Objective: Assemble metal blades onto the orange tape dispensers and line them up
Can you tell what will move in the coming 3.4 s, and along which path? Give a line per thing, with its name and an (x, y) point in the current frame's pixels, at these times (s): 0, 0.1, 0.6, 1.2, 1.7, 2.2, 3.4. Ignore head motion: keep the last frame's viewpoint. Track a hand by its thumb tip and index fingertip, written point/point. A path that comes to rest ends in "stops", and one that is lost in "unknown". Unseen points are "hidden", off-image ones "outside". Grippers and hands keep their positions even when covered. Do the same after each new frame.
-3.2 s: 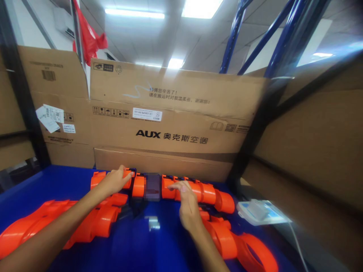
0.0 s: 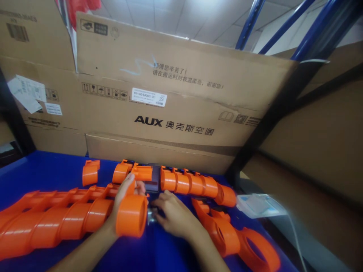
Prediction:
orange tape dispenser: (134, 206) (134, 206) (134, 208) (135, 208) (136, 210) (139, 220) (143, 222)
metal blade: hidden hidden hidden hidden (155, 217) (169, 178) (168, 181)
left hand: (137, 175)/(139, 184) (137, 175)/(139, 184) (137, 175)/(138, 186) (137, 176)/(140, 189) (141, 177)/(141, 187) (147, 180)/(147, 187) (151, 184)/(151, 191)
right hand: (157, 212)/(154, 211) (157, 212)/(154, 212) (157, 206)/(154, 208) (157, 205)/(158, 207) (160, 216)/(158, 216) (173, 180)/(173, 178) (171, 183)/(171, 181)

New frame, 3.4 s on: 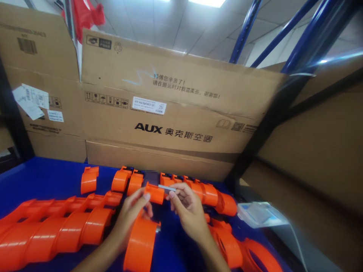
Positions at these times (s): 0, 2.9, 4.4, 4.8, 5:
orange tape dispenser: (142, 233) (128, 216) (153, 236) (144, 237) (144, 238)
metal blade: (167, 189) (140, 172) (155, 187) stops
left hand: (150, 192)/(151, 199) (135, 180)/(131, 186) (157, 203)/(157, 191) (151, 200)/(150, 202) (151, 200)/(150, 200)
right hand: (171, 191)/(171, 188) (152, 212)/(144, 207) (165, 200)/(162, 185) (184, 237)/(178, 222) (183, 240)/(177, 226)

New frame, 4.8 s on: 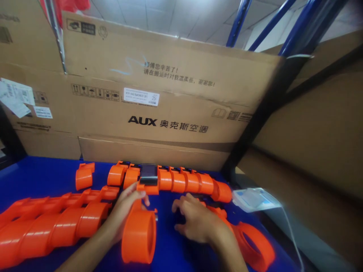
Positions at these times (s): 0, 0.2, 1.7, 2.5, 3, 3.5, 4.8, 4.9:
orange tape dispenser: (140, 227) (140, 227) (144, 228) (145, 230) (144, 231) (144, 236) (126, 209) (129, 214)
blue plastic side clip: hidden hidden (160, 183) (157, 194) (159, 197) (160, 202) (116, 169) (121, 172)
left hand: (146, 192)/(146, 194) (147, 191)/(146, 192) (149, 188)/(148, 185) (150, 191)/(150, 185) (151, 191)/(150, 183) (160, 207)/(160, 185) (116, 168)/(130, 170) (120, 171)/(134, 171)
right hand: (180, 224)/(175, 211) (180, 227)/(174, 215) (162, 187)/(163, 186) (160, 195)/(162, 202) (167, 190)/(166, 193) (164, 189)/(159, 181) (146, 212)/(149, 219) (149, 207)/(151, 213)

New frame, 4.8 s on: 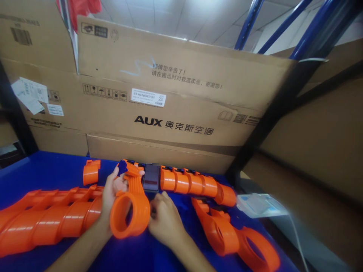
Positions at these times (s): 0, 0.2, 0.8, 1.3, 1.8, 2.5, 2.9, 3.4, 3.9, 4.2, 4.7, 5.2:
orange tape dispenser: (130, 206) (133, 211) (155, 223) (156, 220) (162, 213) (148, 197) (145, 193) (144, 194) (158, 190) (157, 196) (101, 154) (109, 168)
black plastic blade cover: hidden hidden hidden hidden hidden hidden hidden hidden (163, 170) (171, 165) hidden hidden
blue plastic side clip: (122, 167) (126, 170) (147, 180) (144, 181) (149, 184) hidden hidden hidden hidden hidden hidden hidden
blue plastic side clip: hidden hidden hidden (162, 185) (164, 190) (161, 198) (160, 198) (160, 198) (163, 183) (177, 180) hidden hidden
left hand: (122, 166)/(135, 169) (126, 169)/(139, 169) (145, 179)/(155, 180) (144, 180)/(151, 178) (148, 186)/(148, 176) (144, 196)/(146, 172) (153, 194)/(150, 176) (151, 193)/(148, 181) (157, 202)/(153, 172) (156, 201)/(153, 180) (103, 152)/(100, 141) (115, 162)/(110, 161)
right hand: (148, 211)/(152, 218) (152, 206)/(154, 212) (169, 183)/(172, 195) (165, 186)/(164, 187) (161, 192)/(164, 181) (152, 209)/(157, 180) (156, 203)/(157, 179) (157, 204)/(156, 180) (167, 195)/(173, 173) (182, 190)/(169, 174) (167, 184)/(164, 179) (167, 184)/(163, 185)

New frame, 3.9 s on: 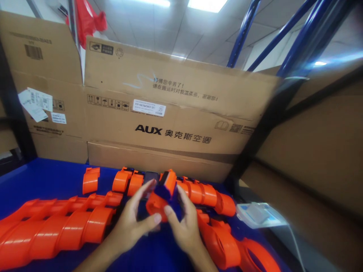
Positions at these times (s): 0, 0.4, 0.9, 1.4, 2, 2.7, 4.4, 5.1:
orange tape dispenser: (159, 199) (158, 205) (103, 162) (110, 176) (107, 179) stops
orange tape dispenser: (91, 181) (91, 181) (91, 181) (92, 180) (92, 180) (94, 158) (136, 212) (143, 228)
black plastic blade cover: (164, 178) (171, 173) hidden hidden hidden hidden hidden hidden
blue plastic side clip: (164, 192) (177, 188) hidden hidden hidden hidden hidden hidden
left hand: (158, 212)/(153, 181) (156, 211)/(154, 189) (105, 160)/(102, 149) (115, 170)/(110, 168) (102, 167)/(97, 167) (99, 160)/(91, 153) (140, 178)/(139, 190) (149, 189)/(147, 194)
right hand: (168, 205)/(173, 182) (182, 199)/(169, 183) (167, 193)/(164, 188) (167, 193)/(163, 194) (170, 192)/(167, 197) (170, 192)/(167, 198) (148, 230)/(144, 226) (175, 188)/(176, 182)

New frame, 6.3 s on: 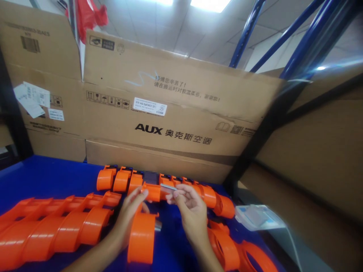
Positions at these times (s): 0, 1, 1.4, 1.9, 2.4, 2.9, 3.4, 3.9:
orange tape dispenser: (143, 228) (147, 228) (141, 227) (149, 233) (150, 229) (148, 232) (143, 222) (139, 213)
metal blade: (168, 187) (169, 188) (167, 192) (164, 190) (161, 185) (157, 188) (150, 180) (143, 173)
left hand: (147, 190)/(146, 198) (150, 190)/(150, 192) (151, 190)/(151, 194) (156, 196)/(159, 196) (153, 191)/(154, 188) (155, 194)/(156, 199) unknown
right hand: (175, 190)/(177, 187) (173, 192)/(172, 188) (172, 192)/(170, 188) (169, 195)/(169, 189) (170, 192)/(169, 189) (167, 197)/(164, 195) (149, 225)/(135, 219) unknown

